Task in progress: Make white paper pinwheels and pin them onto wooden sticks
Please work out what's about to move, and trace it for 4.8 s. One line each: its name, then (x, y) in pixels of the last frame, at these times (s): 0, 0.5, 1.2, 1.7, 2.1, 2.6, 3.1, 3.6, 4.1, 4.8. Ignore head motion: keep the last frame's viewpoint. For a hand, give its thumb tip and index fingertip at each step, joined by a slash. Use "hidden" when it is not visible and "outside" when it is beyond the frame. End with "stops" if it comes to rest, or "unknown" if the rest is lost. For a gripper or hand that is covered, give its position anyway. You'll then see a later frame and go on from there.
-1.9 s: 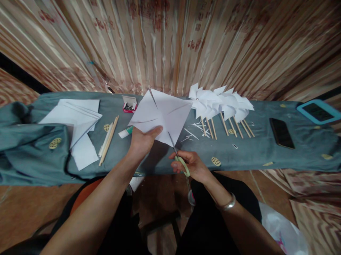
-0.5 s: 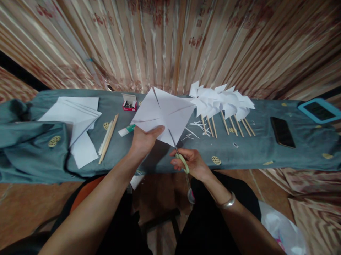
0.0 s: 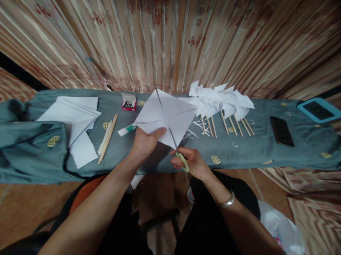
white paper square with diagonal slits: (165, 118) (166, 119) (168, 119) (168, 119) (168, 120) (168, 120) (163, 117) (152, 131) (160, 140) (161, 140)
green-handled scissors: (180, 155) (180, 155) (181, 155) (180, 154) (180, 154) (181, 153) (179, 158) (197, 143) (197, 137) (197, 137)
left hand: (167, 128)/(160, 118) (169, 129)/(162, 121) (169, 131)/(164, 124) (170, 132)/(164, 124) (169, 132)/(164, 125) (169, 131)/(163, 124) (165, 126)/(155, 115) (155, 136)/(149, 128) (156, 148)/(149, 131) (167, 158)/(165, 143)
right hand: (169, 162)/(171, 157) (169, 161)/(170, 156) (169, 161)/(171, 156) (169, 160)/(170, 156) (169, 161)/(171, 156) (169, 160)/(172, 157) (170, 165)/(172, 159) (196, 151)/(201, 144) (198, 139)/(203, 136) (200, 139)/(201, 138)

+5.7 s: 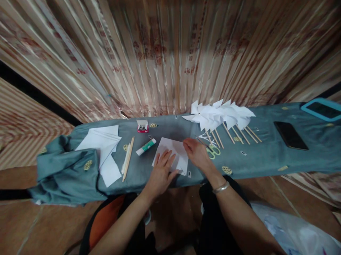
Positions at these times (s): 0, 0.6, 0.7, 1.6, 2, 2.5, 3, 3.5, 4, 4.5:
green and white glue stick: (147, 147) (147, 147) (147, 147) (148, 146) (171, 149) (186, 144) (183, 144) (182, 143) (181, 143) (180, 145)
white glue stick cap: (139, 152) (139, 152) (139, 152) (140, 151) (162, 154) (149, 151) (149, 150) stops
left hand: (175, 168)/(174, 154) (171, 164)/(175, 161) (171, 163)/(174, 160) (145, 150)/(144, 145) (168, 155)/(168, 148) (156, 151)/(156, 145) (154, 149)/(156, 142) (156, 150)/(160, 143) (179, 172)/(178, 157) (179, 173)/(178, 158)
right hand: (185, 143)/(181, 144) (181, 148)/(184, 135) (184, 145)/(186, 134) (187, 140)/(186, 132) (171, 151)/(169, 146) (190, 134)/(183, 141) (183, 143)/(180, 142) (182, 139)/(179, 141) (176, 145)/(178, 144) (174, 148)/(176, 146)

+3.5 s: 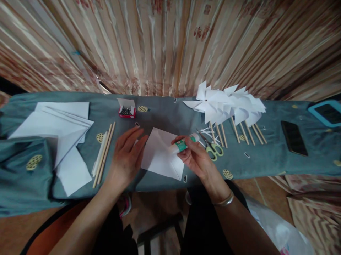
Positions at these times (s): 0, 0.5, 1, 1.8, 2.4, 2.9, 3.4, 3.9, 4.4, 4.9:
green and white glue stick: (183, 144) (180, 142) (178, 144) (174, 141) (173, 142) (171, 143) (171, 147) (172, 149) (173, 151) (175, 149)
left hand: (144, 149)/(151, 139) (172, 176)/(173, 157) stops
right hand: (184, 139)/(179, 140) (173, 145)/(175, 142) (169, 147)/(172, 144) (165, 147)/(169, 144) (163, 149)/(167, 144) (163, 150)/(165, 146) (163, 153)/(164, 147) (164, 157)/(164, 150) (166, 158)/(166, 152) (167, 156)/(168, 151)

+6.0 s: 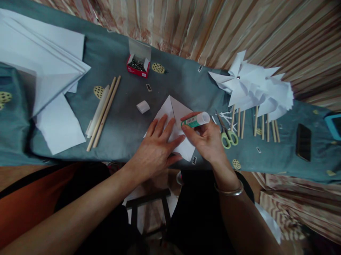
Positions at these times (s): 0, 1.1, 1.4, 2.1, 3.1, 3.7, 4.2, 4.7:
green and white glue stick: (194, 121) (191, 119) (190, 120) (190, 125) (218, 110) (215, 113) (199, 116) (189, 121)
white glue stick cap: (143, 107) (143, 107) (143, 107) (143, 107) (143, 107) (145, 106) (157, 113) (163, 116)
right hand: (182, 126)/(183, 121) (179, 125)/(180, 120) (178, 127)/(179, 120) (179, 130)/(180, 124) (218, 107)/(208, 104) (224, 104)/(212, 105) (206, 120)/(202, 111) (198, 120)/(192, 118)

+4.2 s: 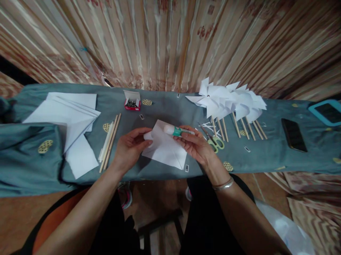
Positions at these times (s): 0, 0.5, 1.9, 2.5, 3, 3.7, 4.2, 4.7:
green and white glue stick: (178, 132) (172, 137) (137, 129) stops
white glue stick cap: (148, 135) (152, 137) (126, 135) stops
left hand: (154, 140)/(151, 131) (159, 142)/(154, 132) (133, 134)/(131, 129) (168, 166)/(171, 157) (166, 163)/(170, 159) (167, 161)/(173, 155) (166, 160)/(170, 155) (166, 159)/(170, 153)
right hand: (182, 134)/(181, 128) (175, 136)/(174, 134) (182, 140)/(181, 136) (187, 161)/(176, 158) (181, 161)/(176, 156) (175, 147)/(174, 149) (173, 148)/(173, 146) (174, 148)/(172, 149)

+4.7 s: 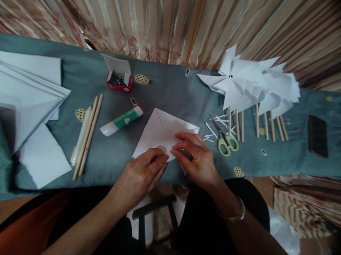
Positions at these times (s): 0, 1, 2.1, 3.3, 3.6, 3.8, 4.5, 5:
right hand: (175, 150)/(172, 151) (173, 149)/(170, 150) (173, 151)/(175, 154) (172, 150)/(174, 153) (172, 150)/(174, 153) (172, 150)/(174, 153) (174, 151)/(167, 143) (172, 155)/(163, 144)

